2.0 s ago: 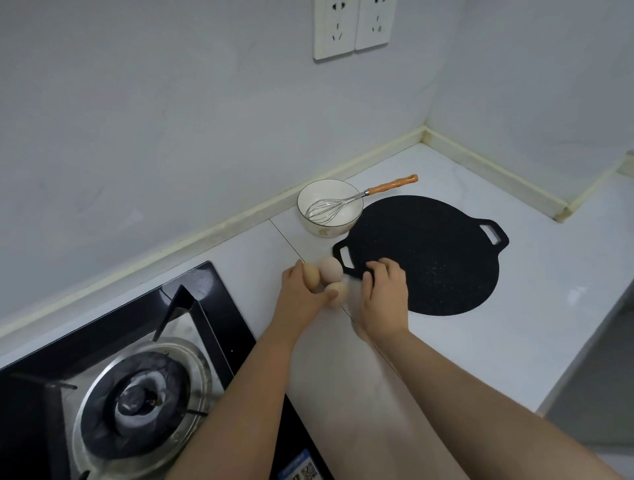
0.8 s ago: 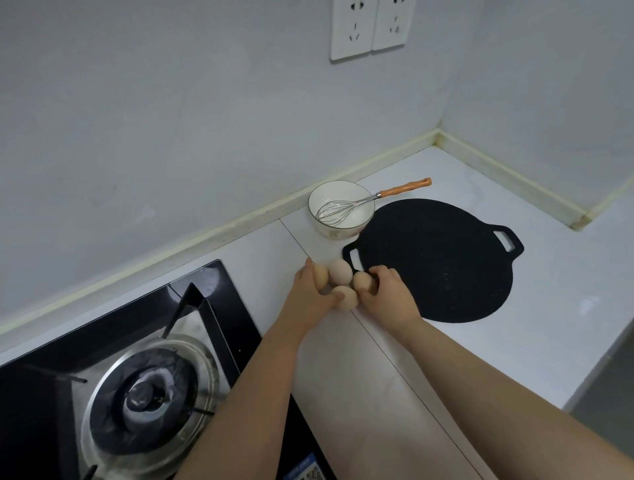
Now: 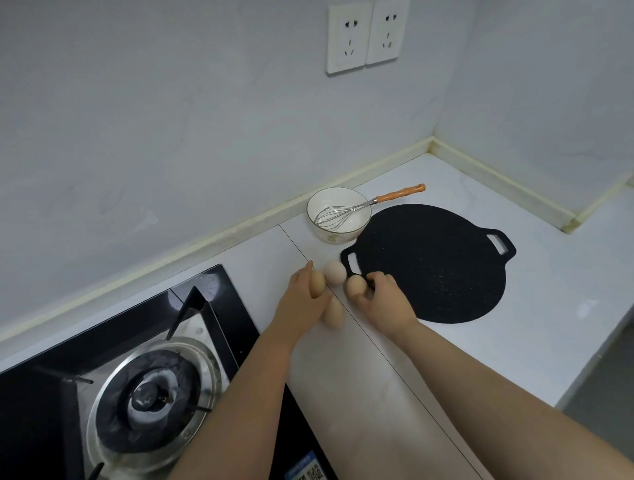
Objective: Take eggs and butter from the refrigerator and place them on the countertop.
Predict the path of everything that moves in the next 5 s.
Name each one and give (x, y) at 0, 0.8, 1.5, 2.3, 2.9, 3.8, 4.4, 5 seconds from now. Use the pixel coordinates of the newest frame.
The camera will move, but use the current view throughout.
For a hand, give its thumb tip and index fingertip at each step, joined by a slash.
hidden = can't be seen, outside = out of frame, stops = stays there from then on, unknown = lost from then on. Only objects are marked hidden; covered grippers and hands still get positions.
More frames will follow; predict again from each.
tan egg: (316, 282) (313, 271) (323, 273) (338, 255) (338, 259) (413, 299) hidden hidden
pale pinkish egg: (335, 273) (335, 273) (343, 272) (358, 255) (358, 258) (358, 258) hidden hidden
light brown egg: (334, 314) (331, 299) (338, 292) (353, 273) (352, 276) (424, 328) hidden hidden
brown egg: (356, 287) (356, 288) (360, 285) (373, 268) (377, 272) (455, 308) hidden hidden
black round griddle pan: (429, 262) (429, 262) (435, 261) (453, 259) (454, 253) (454, 253) (454, 253) hidden
left hand: (329, 291)/(309, 258) (338, 305)/(307, 261) (345, 302)/(316, 255) (360, 285)/(331, 245) (353, 278)/(330, 245) outside unknown
right hand: (355, 287)/(365, 279) (356, 294)/(368, 275) (356, 294)/(354, 265) (366, 280)/(372, 253) (377, 285)/(380, 260) outside unknown

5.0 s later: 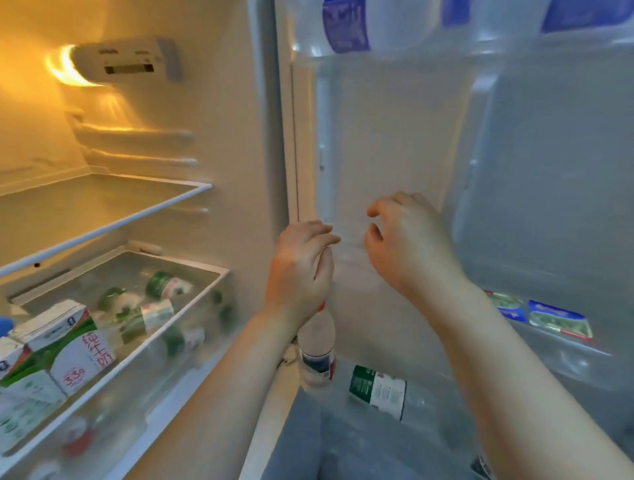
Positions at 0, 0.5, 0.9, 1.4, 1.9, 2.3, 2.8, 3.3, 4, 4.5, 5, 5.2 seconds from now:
small butter pack with blue label: (505, 307) (505, 307) (510, 307) (501, 295) (495, 289) (514, 266) (373, 207) (197, 270) outside hidden hidden hidden
small butter pack with blue label: (560, 321) (560, 321) (546, 317) (535, 309) (539, 320) (548, 295) (412, 204) (238, 253) outside hidden hidden hidden
left hand: (323, 246)/(335, 241) (434, 244)/(450, 246) (499, 306)/(500, 286) (495, 303)/(479, 291) (487, 283)/(483, 282) (502, 262)/(500, 261) (367, 207)/(375, 200) (193, 267)/(198, 262) outside unknown
right hand: (379, 220)/(375, 213) (531, 274)/(533, 279) (582, 290)/(577, 290) (559, 305)/(552, 298) (517, 313)/(512, 303) (543, 282)/(543, 296) (409, 193)/(403, 197) (229, 247)/(225, 244) outside unknown

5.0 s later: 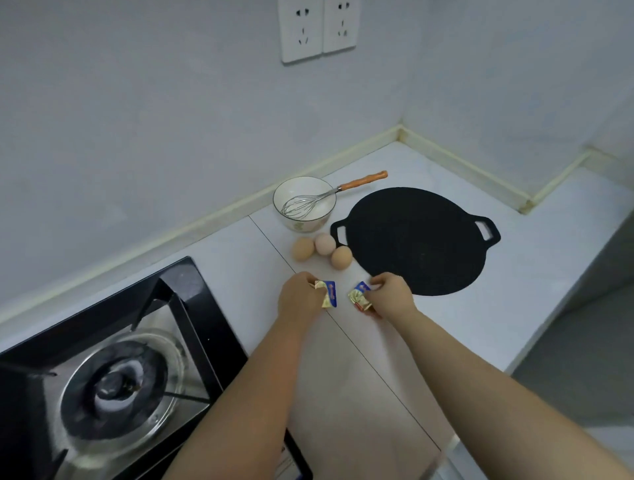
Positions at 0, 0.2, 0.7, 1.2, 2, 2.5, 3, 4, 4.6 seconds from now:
light brown egg: hidden hidden hidden (272, 368) (320, 270) (332, 266) stops
small butter pack with blue label: (326, 294) (339, 293) (349, 288) stops
small butter pack with blue label: (361, 296) (370, 288) (370, 283) (370, 287) (366, 284) (368, 283) (369, 284) hidden (367, 284)
left hand: (319, 287)/(319, 285) (332, 287)/(330, 283) (330, 295)/(328, 282) (290, 381)/(284, 341) (327, 276)/(314, 264) (333, 271)/(326, 265) (331, 272)/(325, 263) (453, 300)/(457, 237) outside
right hand: (368, 293)/(369, 282) (379, 289)/(377, 283) (383, 299)/(378, 284) (355, 321)/(345, 301) (367, 292)/(364, 279) (368, 293)/(367, 280) (374, 293)/(371, 281) (499, 311)/(525, 273) outside

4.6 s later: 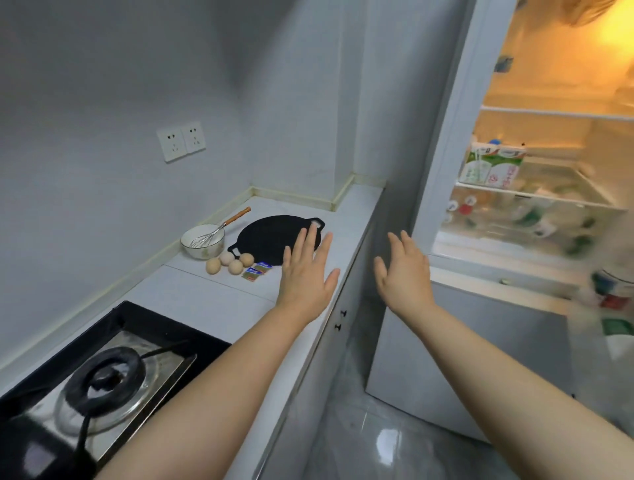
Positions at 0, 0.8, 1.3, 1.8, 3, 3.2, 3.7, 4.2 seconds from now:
upper refrigerator door: (606, 327) (606, 327) outside outside (547, 139) (531, 136) (513, 138) (508, 142)
left hand: (335, 265)/(325, 228) (529, 476)/(500, 408) outside/(613, 468) outside/(514, 424) (425, 224)/(414, 222) (420, 212)/(413, 211) (421, 198)/(415, 199) (423, 198)/(415, 196)
right hand: (378, 256)/(393, 232) outside outside outside (449, 182)/(448, 184) (437, 160)/(428, 163) (429, 152)/(424, 154) (430, 157)/(424, 160)

